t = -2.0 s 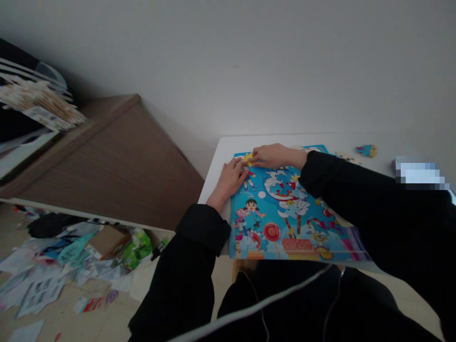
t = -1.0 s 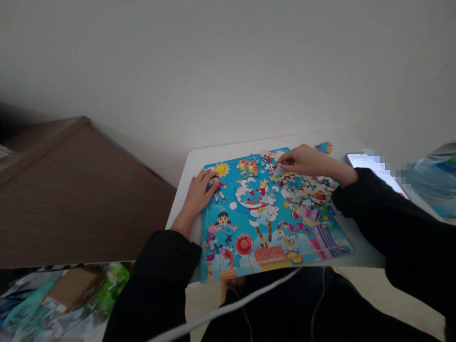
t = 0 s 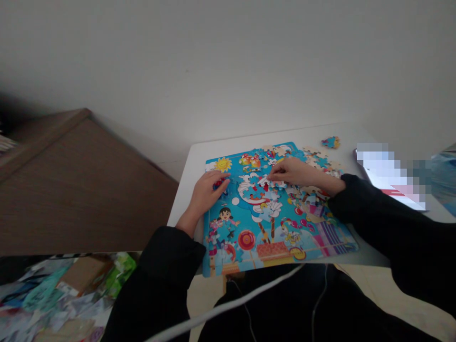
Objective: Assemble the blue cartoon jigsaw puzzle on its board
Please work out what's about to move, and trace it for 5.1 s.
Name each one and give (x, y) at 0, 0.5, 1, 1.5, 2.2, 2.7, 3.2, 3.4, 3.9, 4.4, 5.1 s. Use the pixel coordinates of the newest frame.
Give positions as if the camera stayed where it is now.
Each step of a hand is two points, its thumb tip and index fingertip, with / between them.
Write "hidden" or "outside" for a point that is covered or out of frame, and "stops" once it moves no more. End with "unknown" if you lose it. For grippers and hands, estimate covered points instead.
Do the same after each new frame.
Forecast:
white and red puzzle piece: (263, 181) (277, 164) hidden hidden hidden hidden hidden hidden hidden hidden hidden
blue and yellow puzzle piece: hidden hidden (280, 173) (248, 159) (226, 160) (233, 165) (233, 162) (234, 160) (232, 163) (233, 165) (257, 151)
left hand: (229, 180)/(230, 176) (226, 180)/(227, 174) (222, 180)/(221, 171) (225, 181)/(225, 170) (226, 181)/(227, 169) (227, 181)/(228, 170) (226, 181)/(226, 171) (226, 181)/(226, 172) (226, 181)/(227, 170) stops
right hand: (267, 177)/(273, 184) (279, 164)/(282, 171) (280, 179)/(277, 171) (252, 162)/(250, 162) (226, 163)/(224, 162) (231, 169)/(231, 163) (231, 165)/(230, 160) (230, 162)/(229, 160) (227, 167)/(230, 163) (231, 168)/(231, 165) (262, 150)/(261, 152)

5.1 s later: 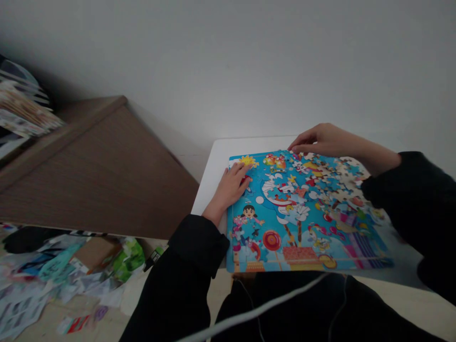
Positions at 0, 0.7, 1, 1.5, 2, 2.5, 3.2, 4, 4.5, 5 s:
blue puzzle piece with yellow tips: hidden (291, 176) (266, 156) (257, 159) (257, 159) (255, 159) (256, 152) (261, 156) (257, 166) (256, 162)
right hand: (293, 151)/(289, 152) (292, 179)/(289, 175) (266, 158)/(261, 154) (255, 156)/(258, 158) (254, 158)/(257, 157) (253, 160)/(251, 157) (256, 152)/(256, 149) (261, 157)/(262, 155) (258, 169)/(255, 163) (255, 166)/(251, 164)

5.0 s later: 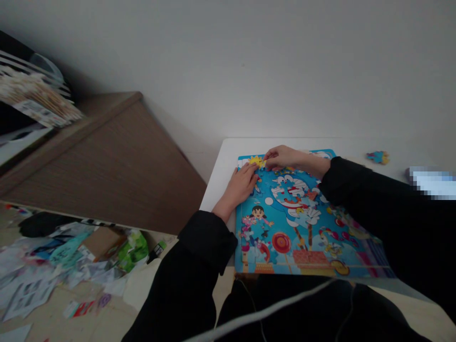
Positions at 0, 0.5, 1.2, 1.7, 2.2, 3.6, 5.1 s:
right hand: (264, 166)/(261, 164) (263, 159)/(258, 154) (262, 162)/(260, 159) (269, 162)/(268, 157) (261, 161)/(260, 159) (266, 168)/(266, 161) (265, 169)/(263, 165)

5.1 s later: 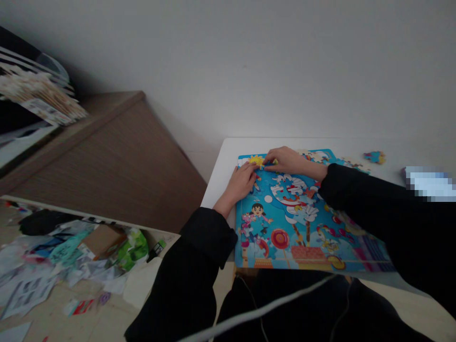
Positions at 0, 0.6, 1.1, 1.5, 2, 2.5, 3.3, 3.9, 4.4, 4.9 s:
left hand: (254, 174)/(260, 167) (253, 173)/(258, 166) (255, 173)/(258, 167) (254, 173)/(257, 165) (255, 174)/(254, 165) (258, 162)/(256, 153) (254, 166)/(252, 156) (248, 160)/(247, 154) (242, 161)/(243, 154) (248, 165)/(246, 155)
right hand: (264, 168)/(262, 164) (262, 167)/(260, 164) (273, 177)/(263, 170) (357, 193)/(339, 184) (450, 198)/(450, 180) (440, 148)/(408, 146) (379, 200)/(367, 198) (417, 252)/(402, 233) unknown

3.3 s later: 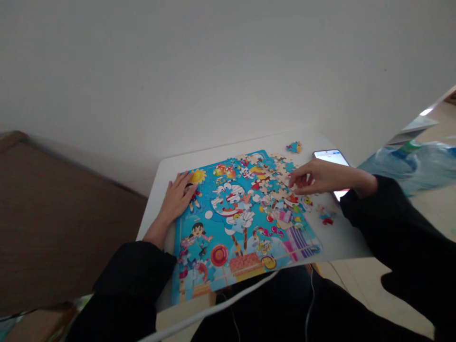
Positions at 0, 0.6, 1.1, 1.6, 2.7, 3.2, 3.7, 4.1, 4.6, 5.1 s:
left hand: (194, 185)/(193, 174) (187, 181)/(187, 173) (181, 183)/(183, 174) (189, 186)/(187, 174) (189, 186)/(188, 173) (190, 185)/(191, 174) (191, 187)/(192, 176) unknown
right hand: (295, 191)/(290, 190) (333, 224)/(323, 211) unknown

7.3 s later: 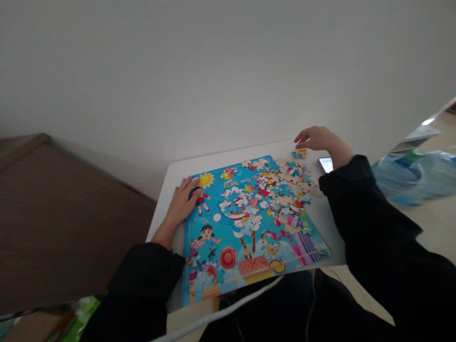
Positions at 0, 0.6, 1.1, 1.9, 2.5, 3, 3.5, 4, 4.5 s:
multicolored puzzle piece: (249, 165) (249, 168) (251, 168) (261, 163) (261, 161) (287, 166) hidden hidden hidden
pale puzzle piece: hidden hidden hidden hidden hidden (279, 160) (282, 160) (282, 159) (257, 165)
right hand: (298, 147)/(294, 144) (248, 171)/(242, 168) (248, 169)/(246, 169) (257, 167)/(261, 164) (263, 161)/(261, 159) (286, 169)/(283, 166) (285, 163)/(281, 157) (286, 164)/(282, 159) (261, 166)/(253, 165)

